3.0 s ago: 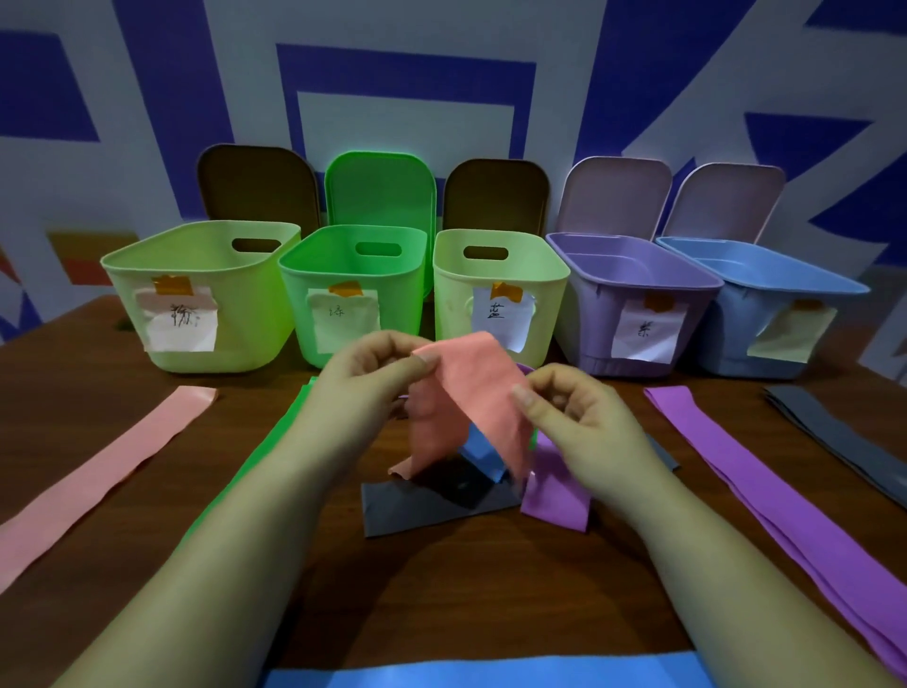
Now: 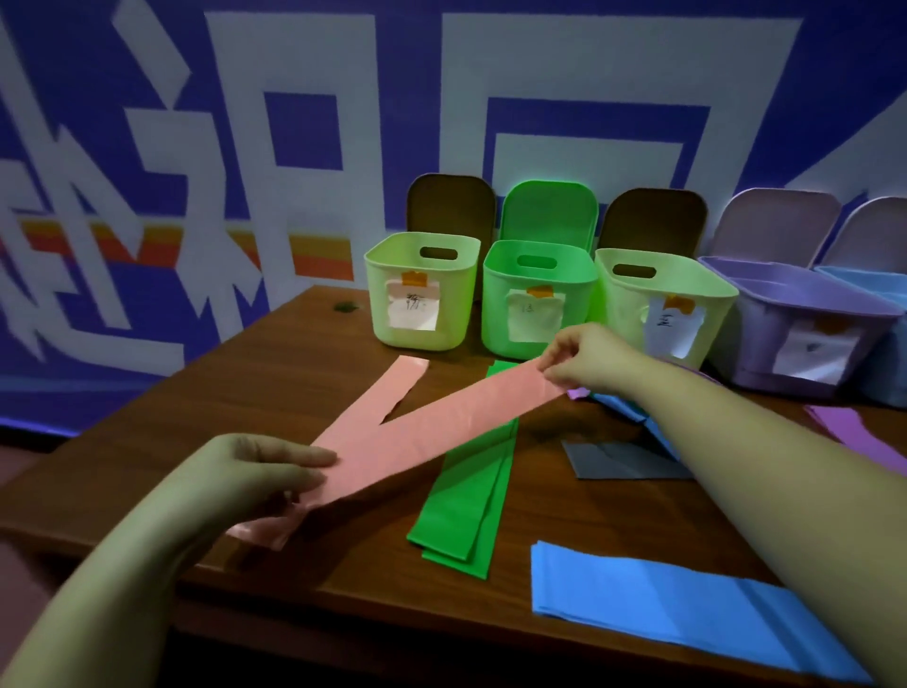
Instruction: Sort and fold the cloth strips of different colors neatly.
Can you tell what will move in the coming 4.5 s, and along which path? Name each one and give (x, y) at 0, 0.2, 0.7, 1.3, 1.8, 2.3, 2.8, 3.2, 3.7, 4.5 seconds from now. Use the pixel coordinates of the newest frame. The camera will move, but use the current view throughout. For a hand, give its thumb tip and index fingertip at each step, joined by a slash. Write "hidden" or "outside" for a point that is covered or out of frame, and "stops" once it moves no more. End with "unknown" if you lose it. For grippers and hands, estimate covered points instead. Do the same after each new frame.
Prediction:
pink cloth strip: (432, 430) (402, 414) (344, 423) (330, 440) (401, 391) stops
blue cloth strip: (631, 413) (631, 413) (631, 413) (631, 413) (631, 413) (631, 413) (668, 400) (661, 368) (606, 319) (602, 298)
left hand: (317, 491)/(337, 475) (314, 487)/(327, 468) (284, 490)/(285, 466) (281, 502)/(277, 479) (436, 405)/(428, 371) (662, 416)/(627, 421) (663, 395)/(658, 398) (659, 344)/(664, 349) (577, 305)/(610, 300) (519, 304)/(524, 302)
right hand: (549, 376)/(544, 373) (503, 352)/(499, 346) (428, 347)/(420, 339) (412, 354)/(394, 351) (507, 373)/(502, 345) (684, 414)/(671, 379) (679, 403)/(680, 375) (678, 389)/(701, 367) (622, 361)/(611, 323) (636, 297)/(645, 279)

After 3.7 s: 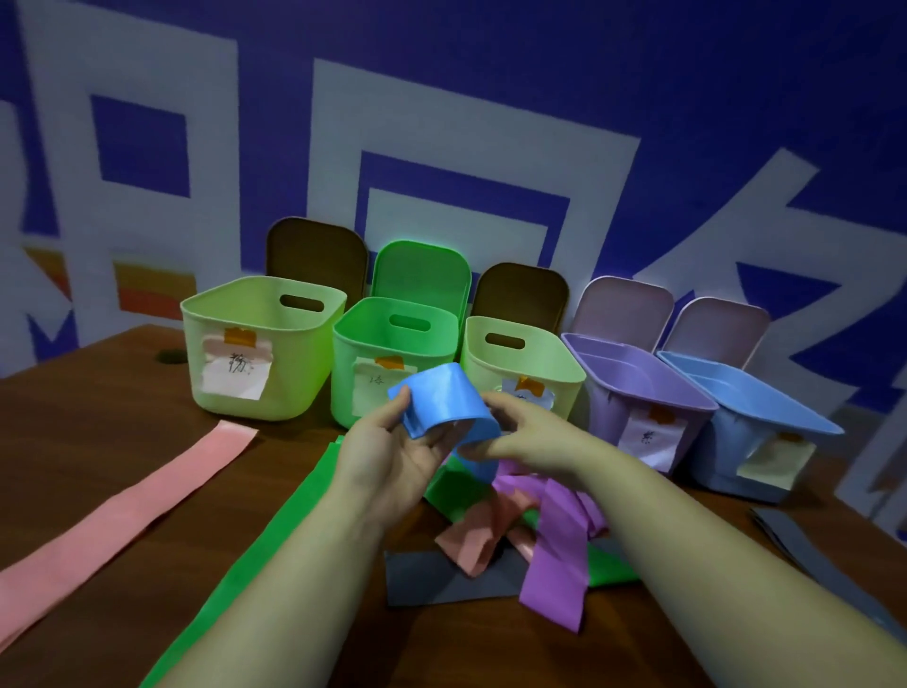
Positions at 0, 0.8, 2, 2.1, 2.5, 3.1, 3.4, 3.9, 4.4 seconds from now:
blue cloth strip: (451, 401) (450, 380) (553, 466) (549, 517) outside outside outside outside outside
pink cloth strip: (485, 528) (485, 528) (485, 528) (485, 528) (485, 528) (485, 528) (485, 528) (507, 512) (477, 490)
left hand: (412, 388)/(447, 384) (351, 380)/(357, 378) (398, 393)/(392, 391) (370, 462)/(366, 450) outside outside outside (501, 533)/(470, 511) (467, 483)/(461, 478)
right hand: (460, 453)/(452, 408) (461, 391)/(483, 365) (810, 560)/(781, 500) (784, 588)/(793, 574) outside outside outside (543, 539)/(531, 497) (491, 499)/(503, 487)

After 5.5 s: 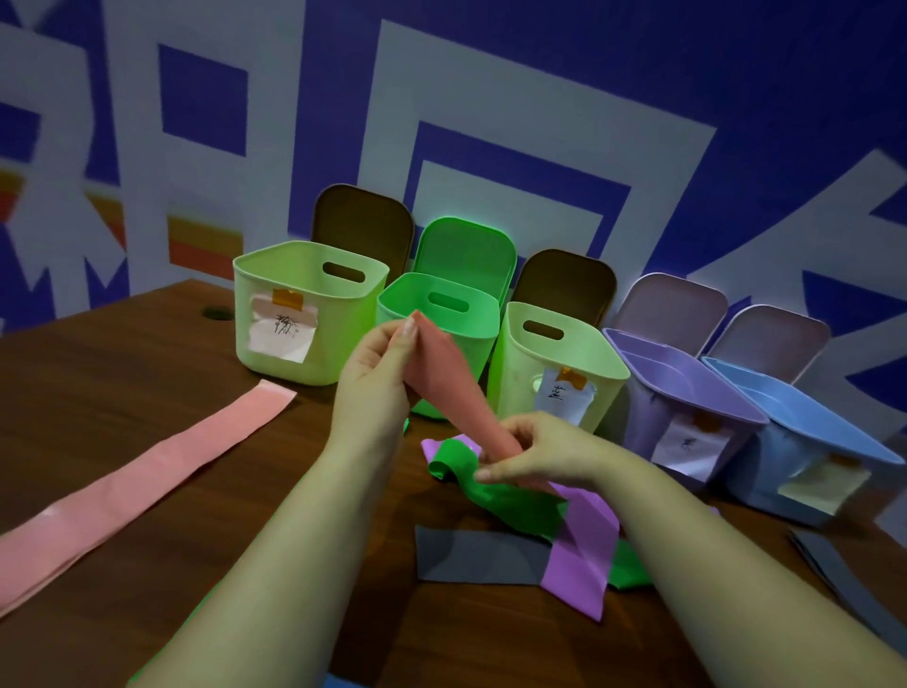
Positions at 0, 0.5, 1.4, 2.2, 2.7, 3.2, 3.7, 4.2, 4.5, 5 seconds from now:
pink cloth strip: (453, 386) (461, 361) (553, 512) (578, 418) (369, 430) (154, 471) (148, 489) (136, 499) (165, 464) (165, 464)
left hand: (411, 323)/(429, 325) (346, 321)/(360, 318) (436, 389)/(445, 399) (440, 337)/(443, 340) unknown
right hand: (473, 480)/(478, 462) (517, 389)/(518, 369) (660, 609)/(670, 593) (727, 475)/(722, 472) (553, 425)/(552, 406) (319, 352)/(302, 355) (288, 378)/(270, 379) (270, 391)/(255, 386) (253, 423)/(266, 372) (507, 505)/(511, 441)

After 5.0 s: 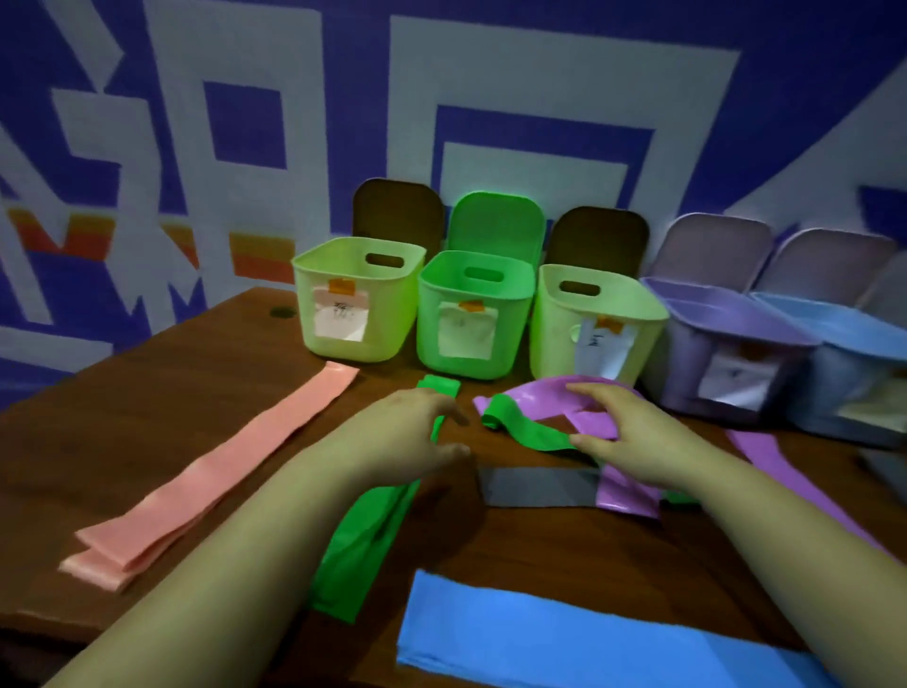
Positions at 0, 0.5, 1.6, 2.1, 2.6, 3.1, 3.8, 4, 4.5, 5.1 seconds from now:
purple cloth strip: (595, 423) (595, 423) (613, 444) (585, 388) (508, 348) (474, 338) (564, 386) (581, 417) (593, 405) (604, 376)
left hand: (473, 444)/(473, 411) (595, 468)/(590, 448) (634, 437)/(624, 432) (602, 372)/(589, 369) (471, 290)/(477, 281) (402, 268)/(422, 266) (468, 320)/(481, 315) (483, 349)/(496, 348) (470, 328)/(479, 331) (455, 313)/(463, 313)
right hand: (565, 440)/(564, 386) (621, 475)/(622, 444) (656, 426)/(624, 444) (617, 409)/(611, 399) (535, 391)/(530, 376) (492, 391)/(493, 392) (632, 430)/(633, 426) (656, 472)/(676, 474) (708, 448)/(734, 454) (796, 437)/(762, 418)

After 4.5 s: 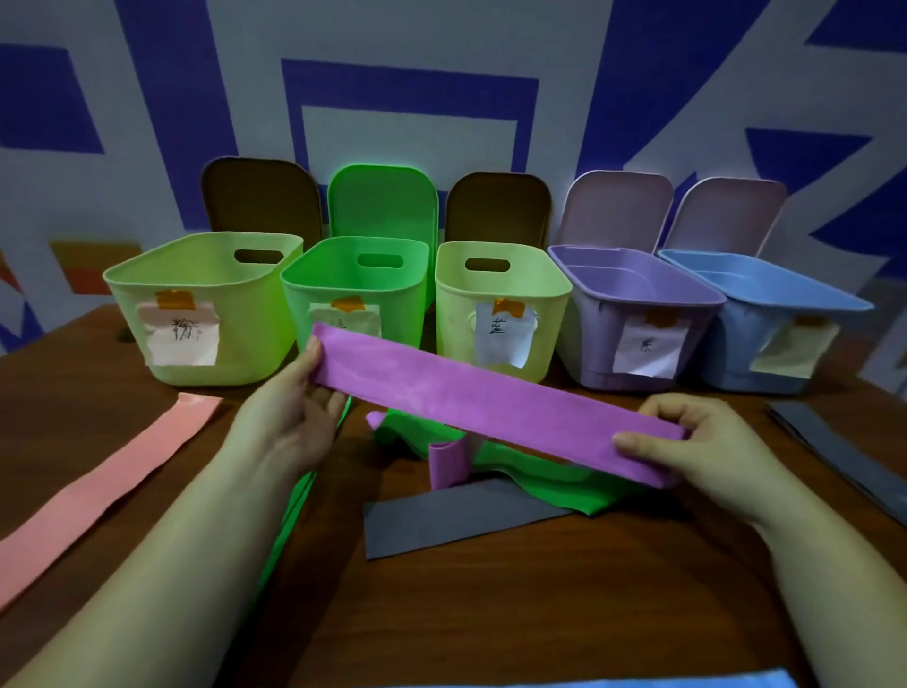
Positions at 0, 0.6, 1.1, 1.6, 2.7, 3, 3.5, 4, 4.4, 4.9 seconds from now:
purple cloth strip: (489, 404) (492, 374) (512, 389) (685, 465) (802, 552) (782, 517) stops
purple cloth strip: (448, 458) (448, 458) (448, 458) (448, 458) (448, 458) (448, 458) (448, 458) (450, 424) (373, 370) (335, 294)
left hand: (326, 337)/(336, 339) (299, 322)/(307, 321) (345, 339)/(353, 330) (479, 363)/(472, 342) (655, 400)/(670, 404) (661, 413)/(666, 411) (437, 427)/(444, 423) (438, 432)/(431, 439) (297, 328)/(305, 329) (197, 313)/(202, 313)
right hand: (607, 444)/(633, 447) (688, 434)/(657, 404) (666, 375)/(655, 365) (883, 538)/(890, 498) outside (899, 616)/(898, 584) (558, 498)/(558, 460) (464, 441)/(469, 422) (432, 414)/(429, 397) (378, 294)/(392, 294)

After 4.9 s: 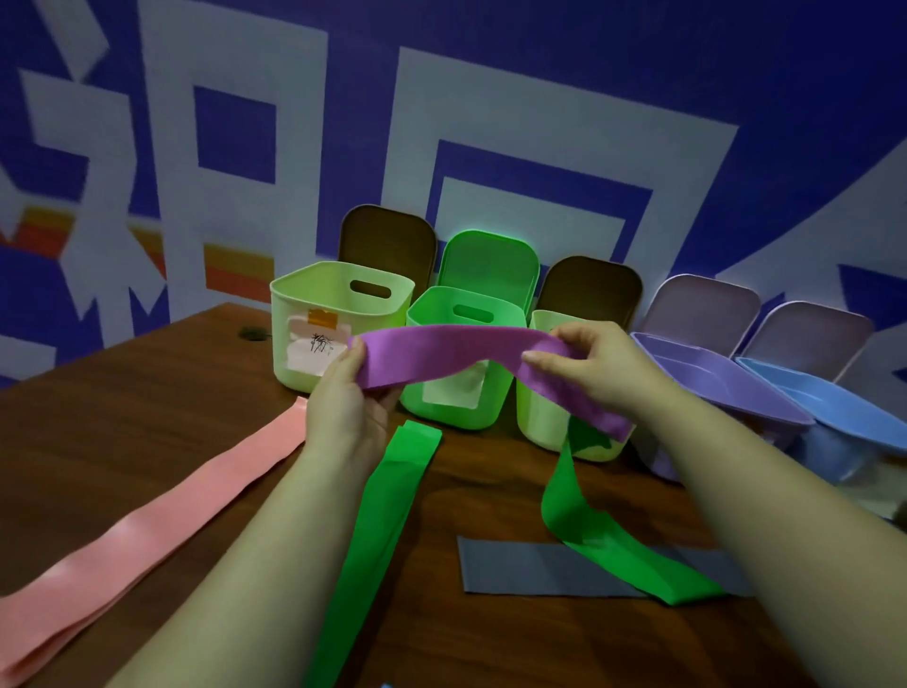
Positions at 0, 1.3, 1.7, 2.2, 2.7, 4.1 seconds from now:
purple cloth strip: (475, 345) (672, 536) (777, 616) (820, 593) (850, 619) (825, 622)
left hand: (364, 339)/(369, 339) (528, 473)/(521, 480) (642, 507)/(609, 489) (670, 441)/(687, 439) (726, 449)/(744, 450) (715, 511)/(731, 506)
right hand: (518, 354)/(525, 355) (891, 614)/(881, 604) outside outside outside outside

